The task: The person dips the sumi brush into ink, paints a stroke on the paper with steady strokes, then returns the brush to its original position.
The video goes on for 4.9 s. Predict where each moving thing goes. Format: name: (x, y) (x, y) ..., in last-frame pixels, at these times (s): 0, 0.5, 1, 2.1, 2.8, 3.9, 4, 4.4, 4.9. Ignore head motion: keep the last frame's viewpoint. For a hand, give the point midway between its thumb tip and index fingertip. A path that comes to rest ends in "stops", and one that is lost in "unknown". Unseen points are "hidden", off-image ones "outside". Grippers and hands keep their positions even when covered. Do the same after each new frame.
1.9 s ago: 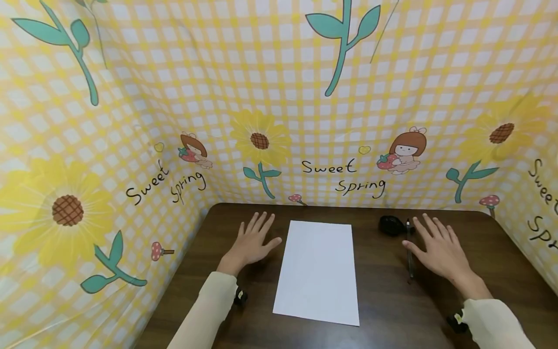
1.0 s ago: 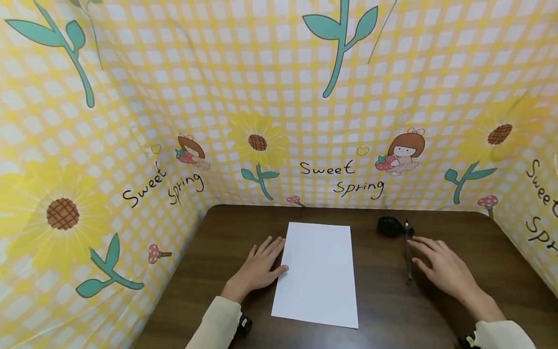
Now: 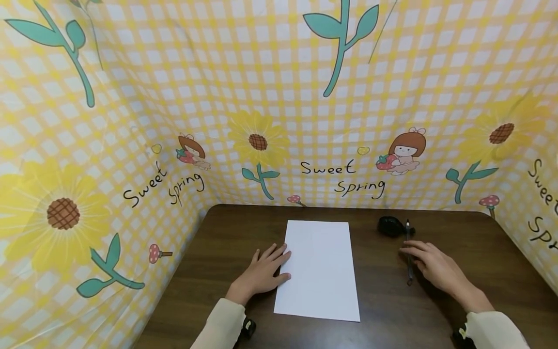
thin sumi ink brush: (409, 253) (409, 253) (410, 253) (413, 242) (414, 232) (422, 222) (423, 222) (425, 215) (425, 213)
right hand: (396, 254) (396, 255) (396, 257) (399, 247) (400, 235) (404, 223) (404, 221) (408, 216) (408, 212)

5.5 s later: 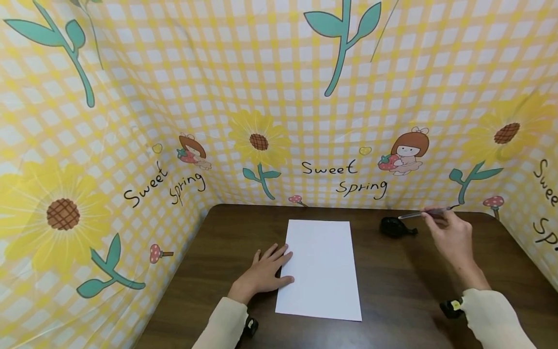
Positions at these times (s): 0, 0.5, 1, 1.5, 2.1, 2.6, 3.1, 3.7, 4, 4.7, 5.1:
right hand: (413, 210) (411, 213) (408, 217) (406, 217) (408, 215) (405, 216) (403, 217) (410, 215) (415, 216) stops

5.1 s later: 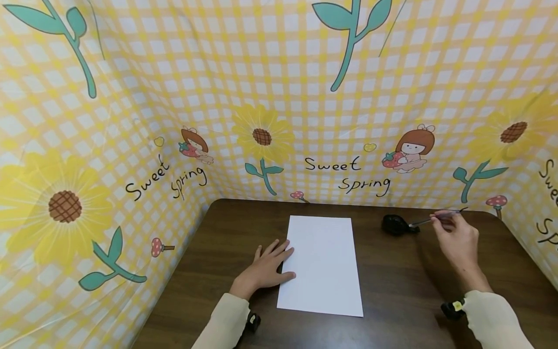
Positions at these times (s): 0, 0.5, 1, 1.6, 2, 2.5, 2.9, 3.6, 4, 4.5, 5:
thin sumi ink brush: (438, 217) (439, 217) (440, 218) (437, 215) (437, 216) (439, 218) (441, 219) (444, 219) (444, 218) (436, 215) (416, 217)
right hand: (422, 216) (424, 216) (424, 216) (422, 212) (422, 215) (424, 216) (425, 217) (428, 217) (427, 215) (422, 213) (404, 215)

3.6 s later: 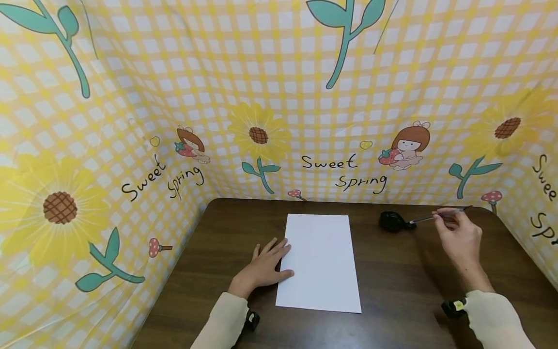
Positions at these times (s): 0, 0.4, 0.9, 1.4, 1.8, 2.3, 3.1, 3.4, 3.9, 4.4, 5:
thin sumi ink brush: (439, 215) (439, 214) (432, 212) (412, 214) (397, 216) (379, 219) (354, 225) (347, 227) (339, 231) (331, 233) (326, 235)
right hand: (425, 213) (423, 211) (418, 209) (400, 211) (383, 214) (364, 218) (341, 223) (333, 225) (325, 229) (315, 231) (310, 233)

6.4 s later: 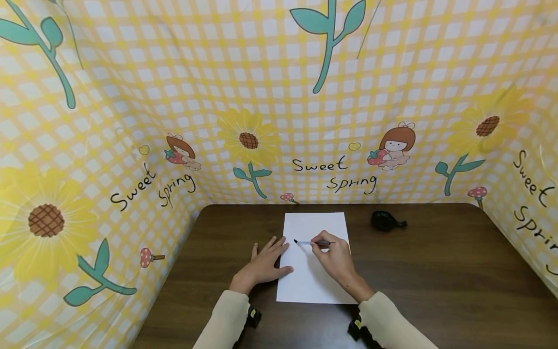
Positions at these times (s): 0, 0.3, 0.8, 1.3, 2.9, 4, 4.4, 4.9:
thin sumi ink brush: (317, 242) (318, 242) (320, 244) (324, 244) (340, 244) (352, 243) (355, 244) (357, 242)
right hand: (301, 242) (302, 242) (305, 242) (309, 242) (326, 242) (338, 241) (340, 241) (343, 241)

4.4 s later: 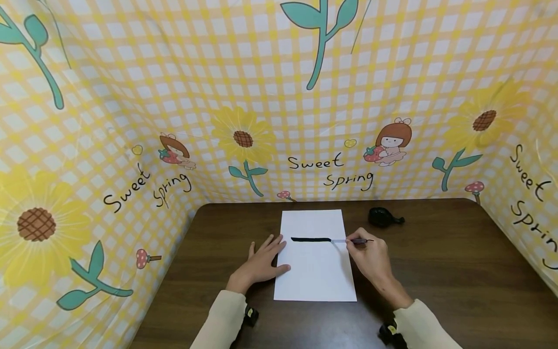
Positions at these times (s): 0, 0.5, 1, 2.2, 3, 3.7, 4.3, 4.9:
thin sumi ink brush: (351, 241) (354, 240) (357, 239) (363, 239) (377, 230) (387, 225) (396, 221) (402, 218)
right hand: (337, 239) (340, 239) (342, 238) (348, 237) (361, 228) (372, 223) (381, 219) (387, 216)

